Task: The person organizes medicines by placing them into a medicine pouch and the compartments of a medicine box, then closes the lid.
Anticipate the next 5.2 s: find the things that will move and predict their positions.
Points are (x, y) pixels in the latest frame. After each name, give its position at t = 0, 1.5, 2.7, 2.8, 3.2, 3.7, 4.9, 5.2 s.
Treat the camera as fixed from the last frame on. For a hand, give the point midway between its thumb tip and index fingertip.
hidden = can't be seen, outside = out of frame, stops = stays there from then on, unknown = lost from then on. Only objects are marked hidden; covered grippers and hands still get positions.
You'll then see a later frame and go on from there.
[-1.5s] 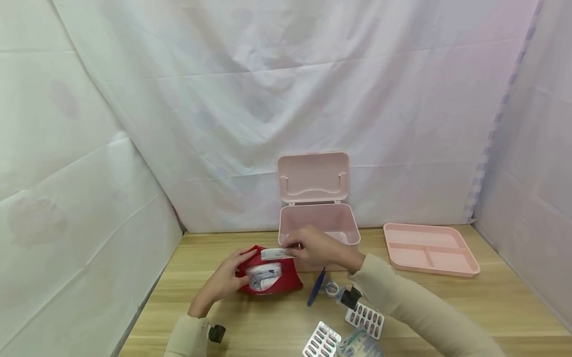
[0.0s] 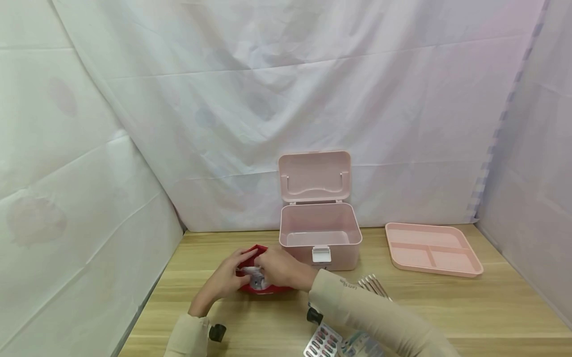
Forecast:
left hand: (254, 266) (252, 270) (240, 269) (240, 269) (240, 268) (239, 269) (238, 271) (242, 268)
right hand: (259, 274) (256, 282) (239, 288) (237, 282) (235, 268) (233, 271) (251, 276) (251, 277)

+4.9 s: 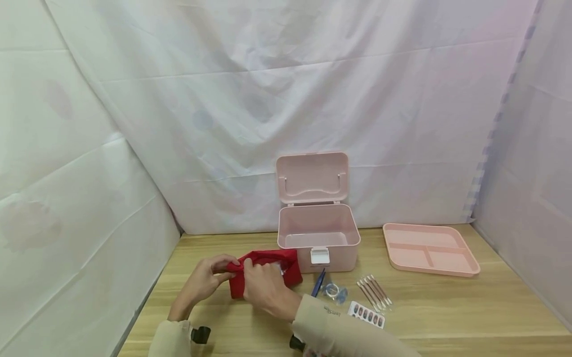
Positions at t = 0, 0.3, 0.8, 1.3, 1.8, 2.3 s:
red first aid pouch: (265, 272) (267, 271) (266, 272) (254, 275) (254, 278) (261, 274)
left hand: (237, 273) (240, 270) (239, 272) (228, 272) (222, 273) (229, 264)
right hand: (250, 279) (249, 280) (258, 278) (273, 269) (290, 264) (292, 252)

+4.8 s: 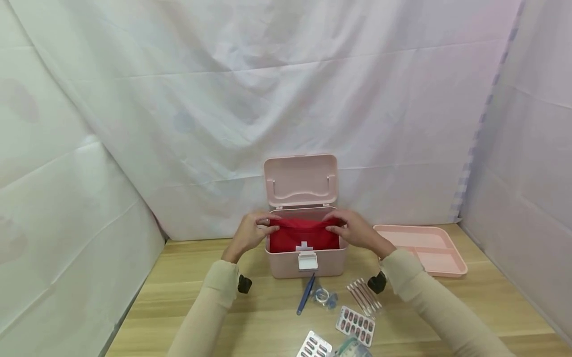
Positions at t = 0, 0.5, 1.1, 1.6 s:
left hand: (280, 226) (285, 241) (287, 238) (293, 237)
right hand: (326, 227) (325, 241) stops

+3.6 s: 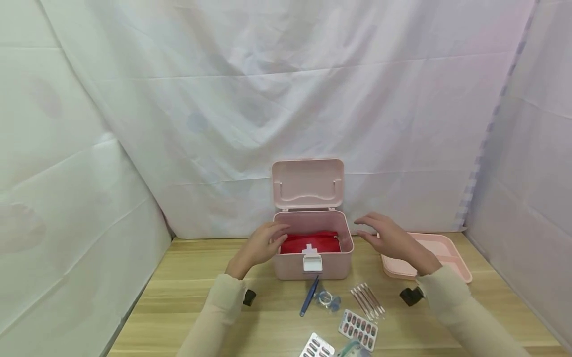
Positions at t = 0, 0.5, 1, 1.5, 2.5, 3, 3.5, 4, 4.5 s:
pink divided tray: (425, 257) (425, 257) (425, 257) (423, 256) (422, 255) (422, 255) (423, 255) (421, 246) (395, 238)
left hand: (288, 234) (280, 241) (275, 247) (273, 251) (273, 264) (276, 270) (281, 271) (293, 272) (299, 272)
right hand: (357, 231) (394, 244) (426, 263) (435, 269) (433, 267) (430, 267) (430, 270) (430, 260) (406, 257)

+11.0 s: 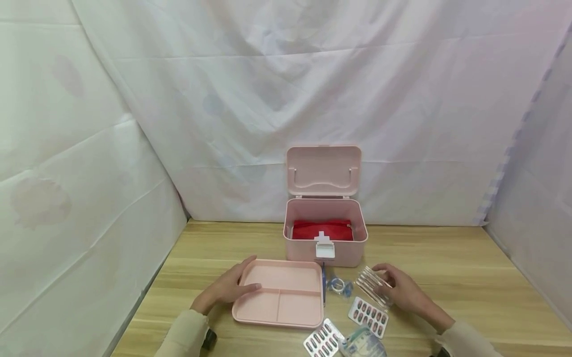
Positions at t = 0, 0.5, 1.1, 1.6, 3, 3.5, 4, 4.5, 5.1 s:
pack of cotton swabs: (374, 287) (364, 286) (318, 287) (297, 283) (287, 278) stops
right hand: (376, 280) (362, 278) (311, 282) (289, 277) (283, 274) (286, 276) (298, 278) (324, 283) (327, 278)

